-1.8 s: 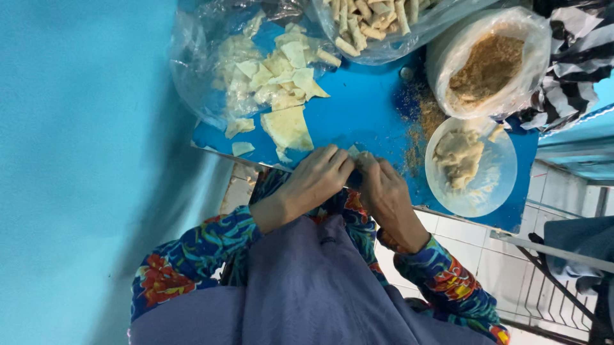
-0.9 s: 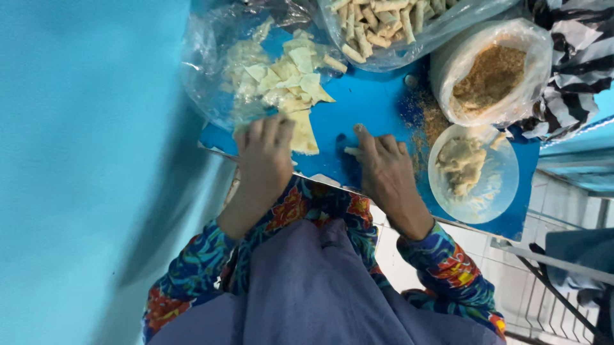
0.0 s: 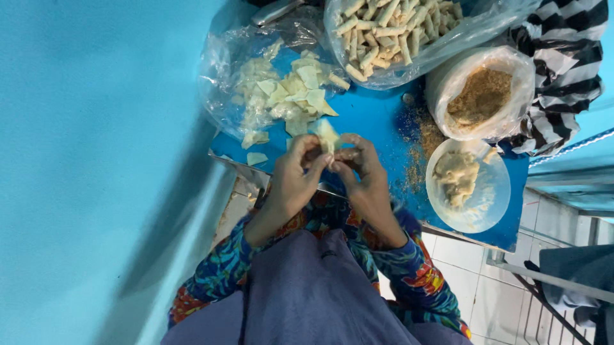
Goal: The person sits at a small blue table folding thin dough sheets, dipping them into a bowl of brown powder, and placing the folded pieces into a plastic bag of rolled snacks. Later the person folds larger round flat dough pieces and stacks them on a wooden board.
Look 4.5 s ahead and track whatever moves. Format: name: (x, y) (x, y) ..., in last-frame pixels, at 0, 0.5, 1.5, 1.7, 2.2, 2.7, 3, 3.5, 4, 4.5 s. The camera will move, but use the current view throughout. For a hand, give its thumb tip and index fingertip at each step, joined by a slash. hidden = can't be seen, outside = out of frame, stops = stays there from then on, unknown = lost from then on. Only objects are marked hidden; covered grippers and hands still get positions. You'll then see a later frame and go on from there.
thin pale dough sheet: (326, 137) (341, 156) (356, 182) (359, 186) (358, 187) (358, 186) stops
left hand: (329, 155)/(322, 143) (343, 163)/(331, 164) (343, 204)/(345, 189) (344, 204)/(345, 192) (341, 205)/(345, 193) (344, 205)/(347, 194) (345, 204)/(347, 193) (344, 203)/(348, 193) (344, 202)/(348, 193) (345, 191)/(336, 179)
right hand: (336, 164)/(345, 137) (353, 174)/(361, 149) (387, 200)/(379, 183) (444, 213)/(449, 193) (453, 241)/(448, 215) (385, 200)/(370, 177) (373, 189)/(369, 167) (483, 124)/(488, 119) (457, 100)/(479, 75) (447, 115)/(464, 103)

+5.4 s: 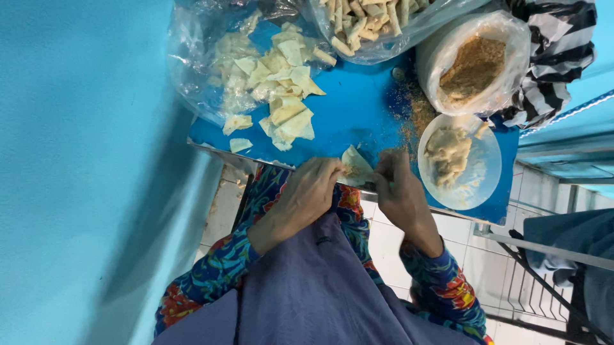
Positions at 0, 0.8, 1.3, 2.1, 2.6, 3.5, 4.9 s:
thin pale dough sheet: (355, 168) (352, 166) (352, 155) (350, 158) (351, 154) hidden hidden
thin pale dough sheet: (294, 122) (294, 122) (294, 122) (294, 122) (294, 122) (295, 121) (343, 150)
left hand: (337, 173)/(338, 170) (340, 184)/(348, 174) (339, 170)/(347, 163) (347, 160)/(344, 159) (336, 173)/(342, 162) (293, 135)/(287, 126) (328, 178)/(332, 158)
right hand: (377, 174)/(385, 157) (361, 174)/(369, 152) (355, 172)/(356, 147) (357, 166)/(356, 132) (362, 171)/(361, 154) (379, 98)/(389, 66) (383, 158)/(375, 139)

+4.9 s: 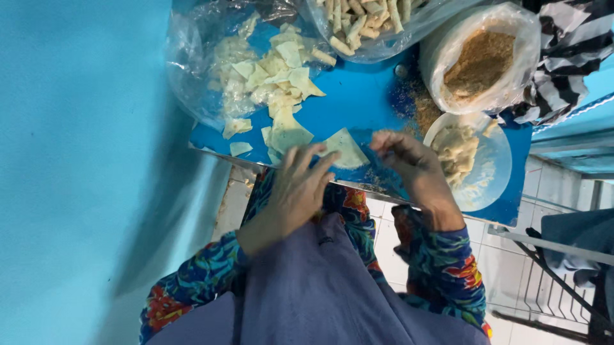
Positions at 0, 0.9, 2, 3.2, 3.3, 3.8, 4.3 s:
thin pale dough sheet: (344, 151) (345, 166) (349, 168) (349, 168) (350, 168) (347, 167) (345, 164)
left hand: (331, 179)/(334, 160) (325, 186)/(334, 177) (328, 186)/(341, 177) (326, 183)/(338, 176) (326, 183)/(336, 176) (325, 171)/(320, 163) (326, 170)/(321, 168)
right hand: (387, 159)/(378, 140) (449, 217)/(450, 191) (368, 169)/(365, 154) (468, 61)/(467, 53) (455, 63)/(458, 50) (436, 90)/(452, 80) (361, 193)/(350, 179)

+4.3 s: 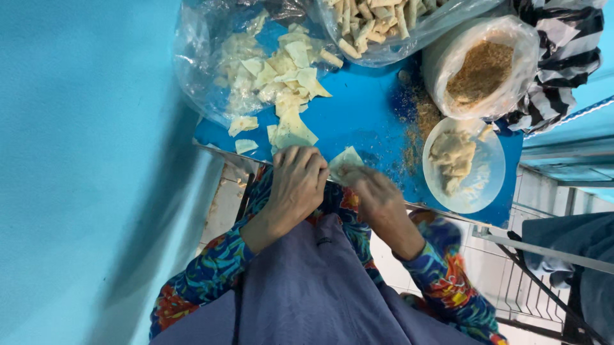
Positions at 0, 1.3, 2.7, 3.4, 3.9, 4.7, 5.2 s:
thin pale dough sheet: (346, 165) (347, 160) (348, 155) (351, 145) hidden hidden hidden
thin pale dough sheet: (296, 134) (296, 134) (296, 134) (298, 138) (315, 146) (359, 167) (356, 165)
left hand: (328, 170)/(323, 168) (334, 176)/(343, 168) (333, 167)/(337, 163) (317, 137)/(312, 114) (315, 146)/(308, 144) (351, 160)/(351, 145) (335, 190)/(338, 175)
right hand: (362, 194)/(352, 180) (352, 177)/(360, 154) (357, 168)/(362, 154) (364, 156)/(373, 114) (355, 145)/(375, 93) (381, 176)/(397, 140) (441, 216)/(441, 188)

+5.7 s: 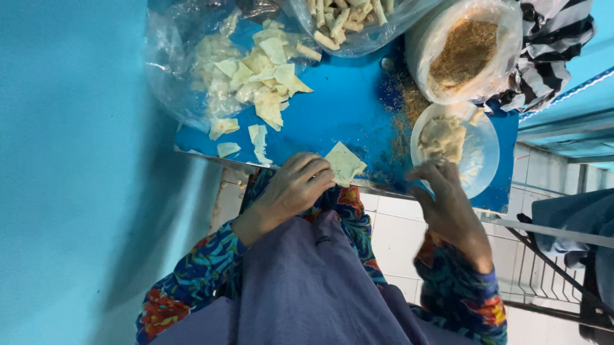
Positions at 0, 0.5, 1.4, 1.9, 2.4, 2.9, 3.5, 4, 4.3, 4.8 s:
left hand: (334, 186)/(332, 176) (330, 182)/(333, 174) (322, 182)/(330, 175) (324, 182)/(331, 175) (326, 180)/(332, 173) (327, 182)/(333, 174) (324, 181)/(332, 175) (329, 182)/(330, 175) (328, 176)/(321, 164) (325, 172)/(318, 167)
right hand: (413, 190)/(411, 177) (354, 174)/(350, 148) (446, 198)/(444, 169) (452, 202)/(450, 188) (421, 193)/(417, 182) (357, 163)/(345, 137) (417, 152)/(391, 149) (448, 44)/(465, 25) (451, 43)/(472, 19) (343, 174)/(345, 158)

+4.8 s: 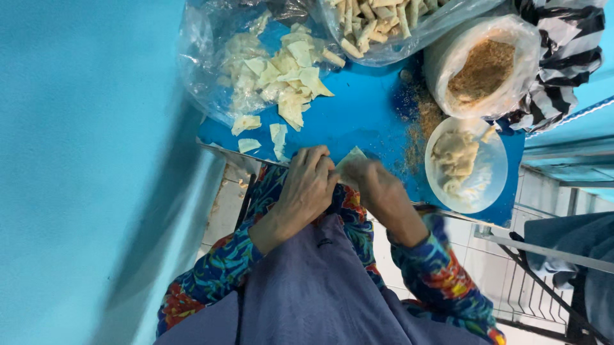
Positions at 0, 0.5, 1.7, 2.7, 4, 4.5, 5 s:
thin pale dough sheet: (352, 164) (358, 170) (356, 161) (359, 157) (352, 146) hidden hidden
small rolled dough wrapper: (333, 58) (333, 58) (333, 58) (333, 58) (333, 58) (323, 43) outside
left hand: (337, 175)/(331, 169) (347, 187)/(343, 178) (343, 182)/(350, 171) (345, 173)/(349, 167) (324, 126)/(320, 96) (322, 128)/(318, 100) (315, 77)/(315, 66)
right hand: (355, 178)/(358, 163) (379, 174)/(386, 153) (360, 182)/(361, 158) (359, 175)/(365, 156) (358, 154)/(363, 112) (327, 67)/(322, 36) (399, 0)/outside

